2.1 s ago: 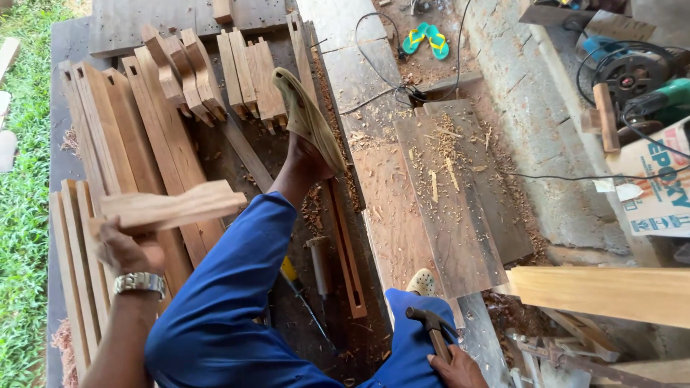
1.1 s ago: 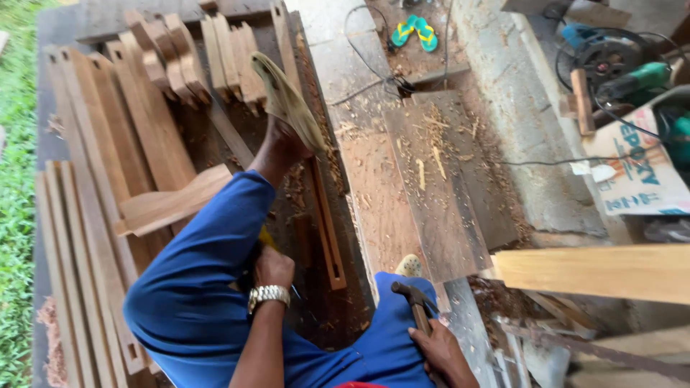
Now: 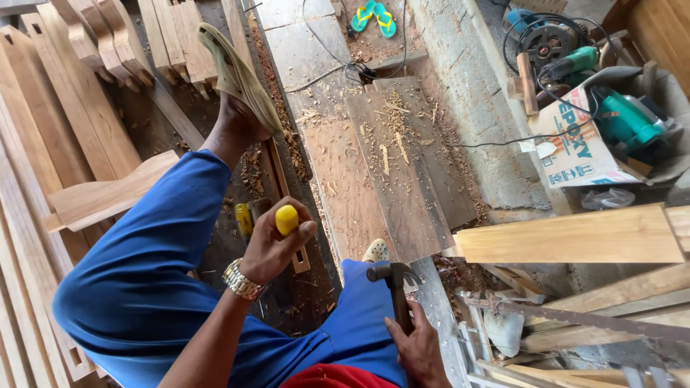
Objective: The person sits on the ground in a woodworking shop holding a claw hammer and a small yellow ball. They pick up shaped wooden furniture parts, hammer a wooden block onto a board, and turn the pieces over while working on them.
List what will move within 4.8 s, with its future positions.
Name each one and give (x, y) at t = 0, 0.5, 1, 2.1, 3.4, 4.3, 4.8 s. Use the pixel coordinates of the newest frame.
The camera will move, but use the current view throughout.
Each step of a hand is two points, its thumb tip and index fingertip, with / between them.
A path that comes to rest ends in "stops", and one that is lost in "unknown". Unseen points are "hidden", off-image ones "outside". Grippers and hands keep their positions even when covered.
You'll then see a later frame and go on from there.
claw hammer: (398, 294) (403, 300) (404, 294) (402, 291) (390, 277) (333, 239) (322, 245)
chisel with yellow handle: (286, 222) (313, 230) (315, 228) (311, 224) (312, 225) (304, 241) (297, 250)
left hand: (312, 224)/(307, 220) (341, 235)/(326, 242) (342, 234)/(320, 240) (341, 226)/(322, 230) (339, 224)/(321, 230) (328, 244)/(328, 232) (319, 248)/(317, 242)
right hand: (387, 319)/(402, 304) (392, 328)/(410, 306) (393, 323)/(413, 296) (389, 316)/(409, 289) (380, 302)/(398, 270) (348, 280)/(350, 228) (342, 282)/(343, 227)

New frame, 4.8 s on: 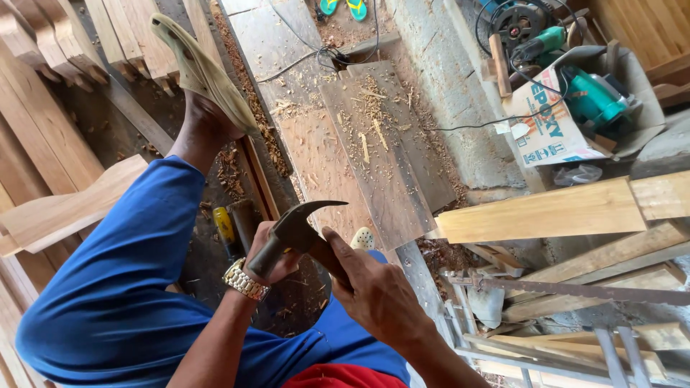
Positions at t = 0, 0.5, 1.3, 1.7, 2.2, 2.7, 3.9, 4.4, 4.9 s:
claw hammer: (313, 246) (319, 250) (326, 242) (318, 245) (314, 252) (348, 247) (308, 255) (318, 258) (347, 250)
chisel with yellow handle: (286, 251) (295, 263) (300, 247) (293, 251) (303, 266) (296, 237) hidden (311, 280) (292, 240)
left hand: (308, 247)/(306, 241) (313, 260)/(311, 247) (321, 249)/(319, 240) (314, 249)/(314, 241) (319, 262)/(312, 242) (324, 246)/(315, 241) (308, 256)/(301, 253) (320, 282)/(320, 272) (314, 238)/(300, 243)
right hand: (335, 282)/(333, 226) (337, 285)/(336, 229) (350, 279)/(346, 227) (340, 289)/(338, 232) (337, 288)/(337, 236) (357, 281)/(366, 235) (332, 297)/(328, 241) (342, 296)/(340, 244) (356, 282)/(365, 231)

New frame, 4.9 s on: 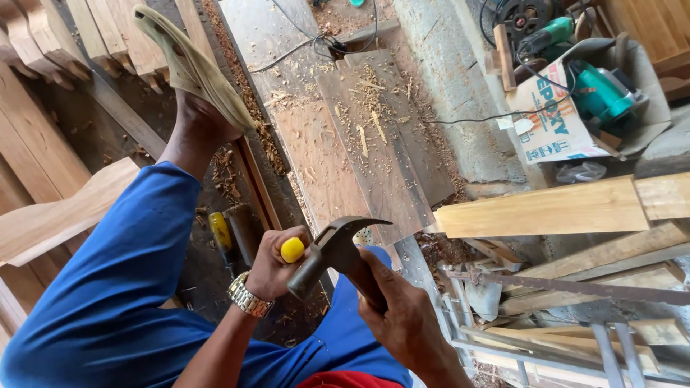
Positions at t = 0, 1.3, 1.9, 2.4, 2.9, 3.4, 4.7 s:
claw hammer: (350, 264) (317, 279) (369, 269) (400, 243) (388, 238) (395, 254) (397, 269)
chisel with yellow handle: (292, 250) hidden (264, 244) (223, 249) (249, 248) (255, 249) (269, 251)
left hand: (315, 249)/(300, 253) (314, 263)/(310, 266) (292, 231)/(282, 244) (255, 228)/(249, 243) (281, 230)/(268, 245) (285, 234)/(273, 250) (299, 238)/(284, 251)
right hand: (360, 297)/(370, 245) (342, 312)/(336, 258) (368, 300)/(383, 258) (392, 272)/(406, 246) (378, 266)/(392, 237) (386, 280)/(401, 251) (389, 299)/(404, 264)

